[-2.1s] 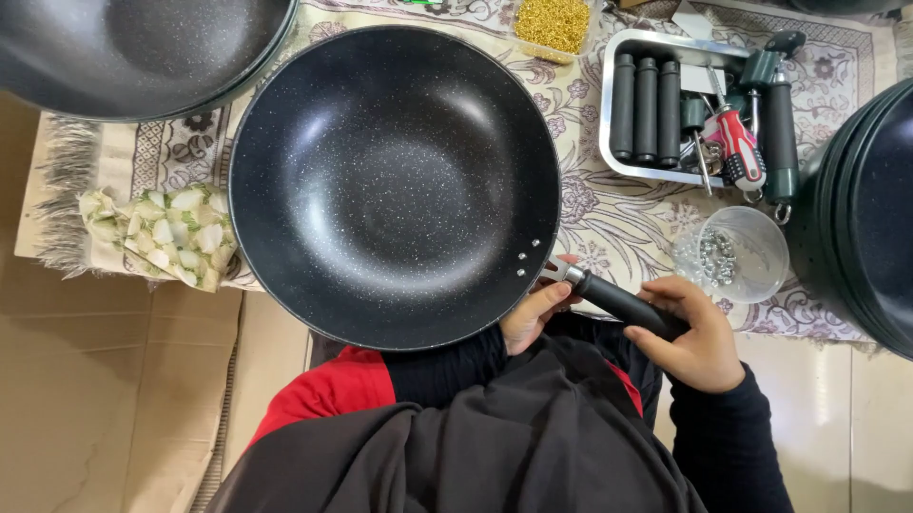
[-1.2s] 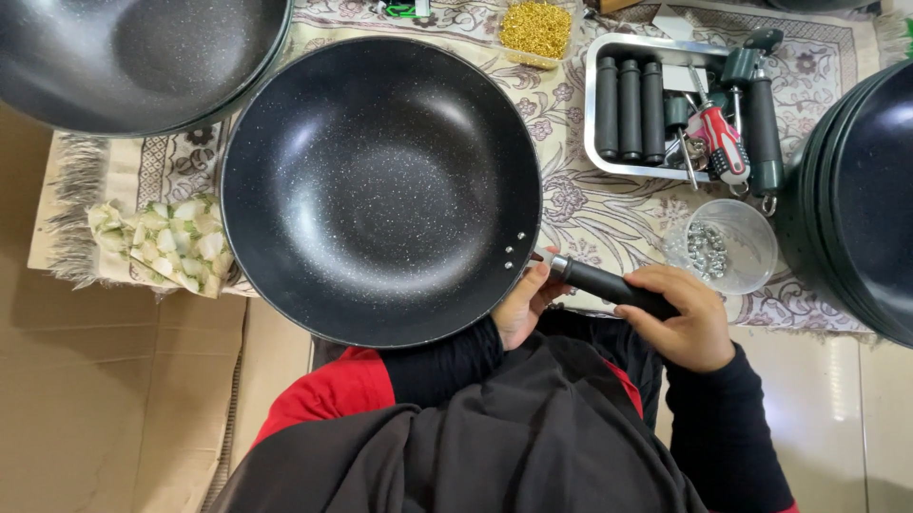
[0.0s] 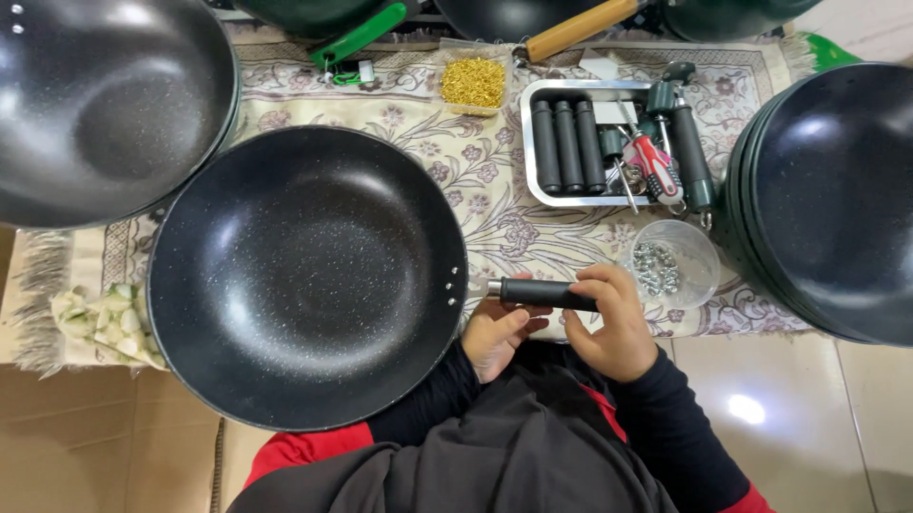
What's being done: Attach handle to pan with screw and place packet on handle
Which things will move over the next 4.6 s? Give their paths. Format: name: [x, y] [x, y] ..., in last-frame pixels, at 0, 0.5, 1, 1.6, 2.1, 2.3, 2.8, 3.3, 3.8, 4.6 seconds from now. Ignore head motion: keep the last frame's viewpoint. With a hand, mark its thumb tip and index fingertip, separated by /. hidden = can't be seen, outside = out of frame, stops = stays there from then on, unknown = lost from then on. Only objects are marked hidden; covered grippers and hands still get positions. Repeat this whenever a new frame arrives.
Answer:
black speckled wok pan: [308, 276] [299, 275] [299, 281] [297, 281] [294, 281] [294, 280] [294, 275] [297, 267] stops
long ring screw with green end cap: [613, 152] [613, 152] [611, 147] [641, 169] [609, 291] [617, 297] [593, 411] [578, 399] [704, 369] [651, 323]
left hand: [530, 314]/[528, 279] [520, 303]/[520, 278] [521, 308]/[521, 283] [519, 309]/[518, 283] [515, 308]/[516, 282] [513, 306]/[515, 282] [510, 305]/[513, 283] [510, 297]/[513, 275] [511, 292]/[515, 273] [509, 291]/[514, 266]
right hand: [566, 308]/[572, 286] [649, 224]/[651, 214] [614, 186]/[611, 171] [688, 221]/[683, 211] [671, 298]/[683, 297] [680, 302]/[693, 300] [636, 343]/[626, 342] [579, 412]/[566, 350] [688, 372]/[689, 347] [638, 325]/[635, 302]

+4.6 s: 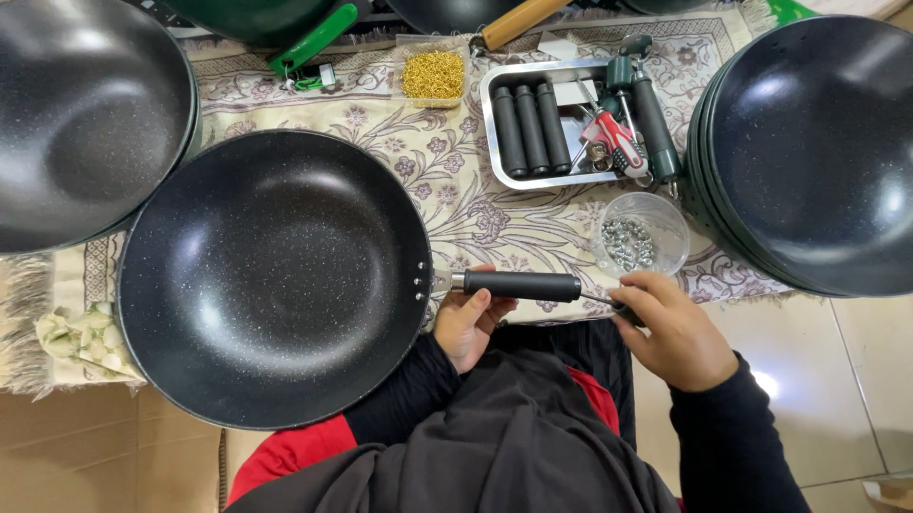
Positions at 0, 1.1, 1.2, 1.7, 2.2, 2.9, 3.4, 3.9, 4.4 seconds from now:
long ring screw with green end cap: [625, 309] [592, 291] [592, 291] [586, 290] [592, 289] [593, 288] [591, 288] stops
left hand: [488, 290]/[491, 265] [491, 292]/[495, 269] [491, 291]/[494, 268] [490, 291]/[494, 268] [488, 289]/[495, 267] [491, 288]/[495, 265] [492, 291]/[495, 267] [572, 305]/[566, 276] [520, 306]/[520, 290]
right hand: [616, 312]/[610, 290] [584, 304]/[592, 292] [581, 305]/[590, 292] [578, 301]/[578, 283] [578, 307]/[585, 267] [597, 300]/[600, 273] [595, 300]/[598, 272] stops

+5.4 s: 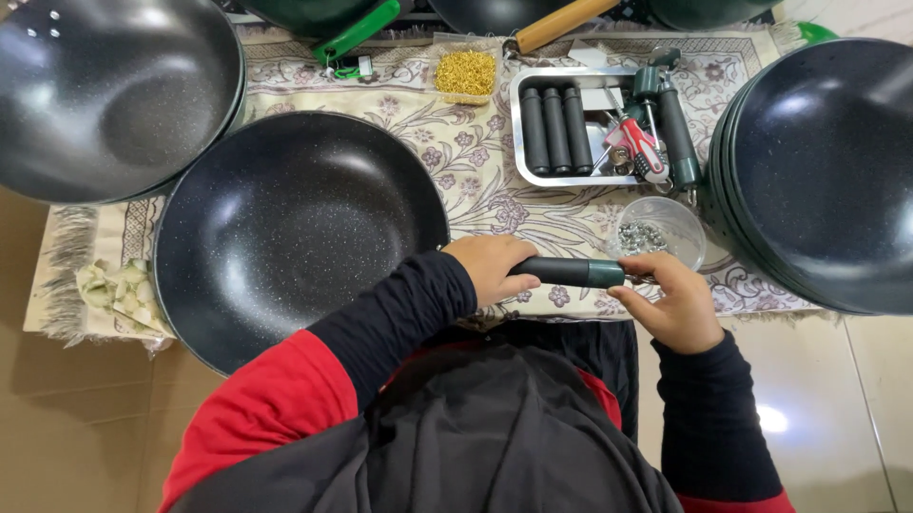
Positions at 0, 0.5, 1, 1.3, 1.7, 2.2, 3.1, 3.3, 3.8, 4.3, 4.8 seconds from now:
right hand: [613, 287]/[622, 257] [634, 276]/[642, 254] [640, 279]/[644, 274] [643, 289]/[652, 285] [646, 265]/[648, 256] [630, 297]/[633, 272] [631, 295]/[641, 265] [629, 290]/[633, 274] [634, 279]/[627, 270] [639, 275]/[635, 255] [630, 277]/[629, 267]

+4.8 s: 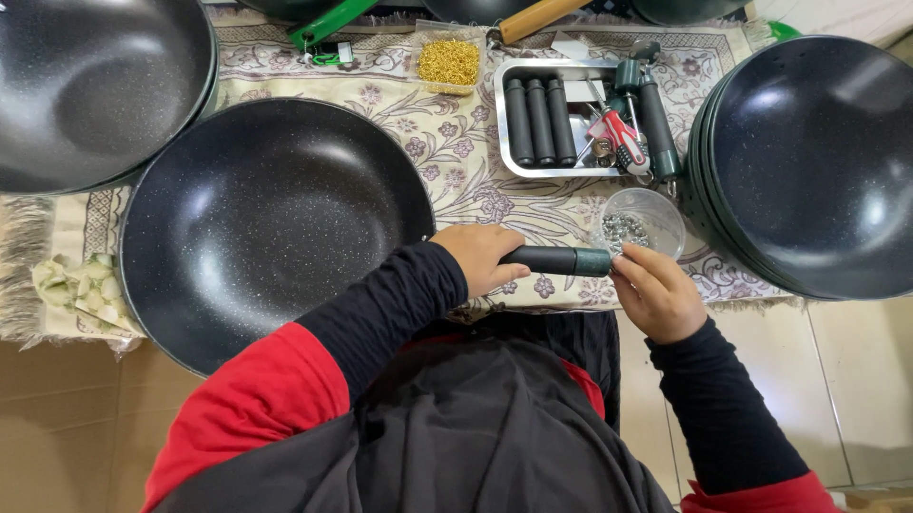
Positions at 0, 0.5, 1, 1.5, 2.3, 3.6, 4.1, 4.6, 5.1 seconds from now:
right hand: [613, 269]/[612, 259] [619, 255]/[603, 259] [607, 281]/[615, 245] [613, 267]/[613, 257] [604, 286]/[609, 242] [617, 265]/[613, 253] [619, 264]/[610, 246] [617, 270]/[619, 256] [619, 254]/[606, 245]

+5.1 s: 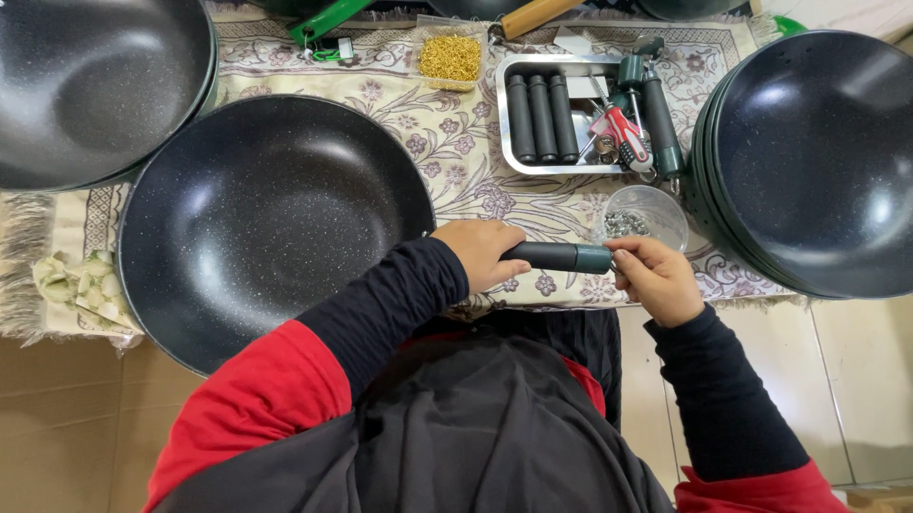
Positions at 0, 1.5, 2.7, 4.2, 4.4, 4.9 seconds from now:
right hand: [620, 252]/[607, 243] [613, 273]/[615, 256] [615, 277]/[619, 255] [615, 272]/[614, 257] [624, 262]/[614, 261] [615, 279]/[626, 249]

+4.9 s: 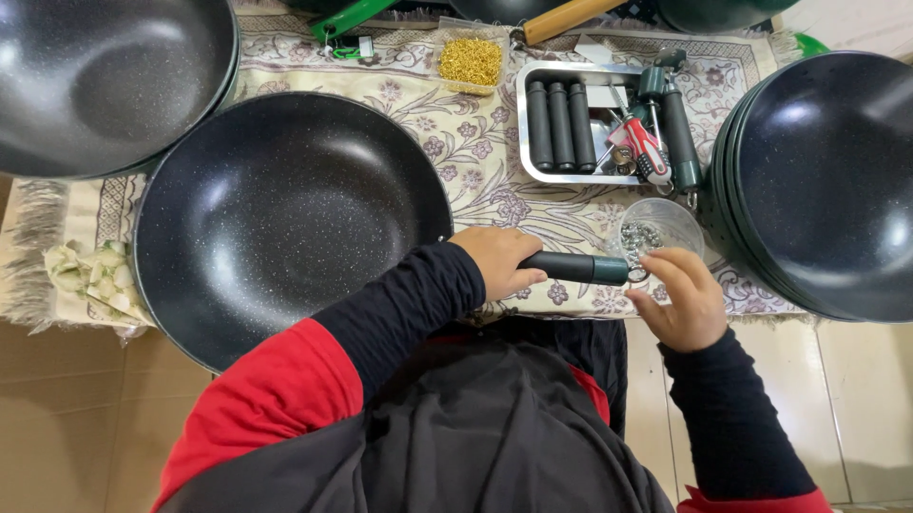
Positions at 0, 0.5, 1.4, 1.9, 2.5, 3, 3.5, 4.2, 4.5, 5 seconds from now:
right hand: [628, 287]/[641, 258] [625, 282]/[628, 270] [621, 287]/[633, 262] [630, 281]/[628, 264] [633, 264]/[625, 280] [629, 283]/[629, 266] [633, 264]/[622, 272] [626, 283]/[628, 260] stops

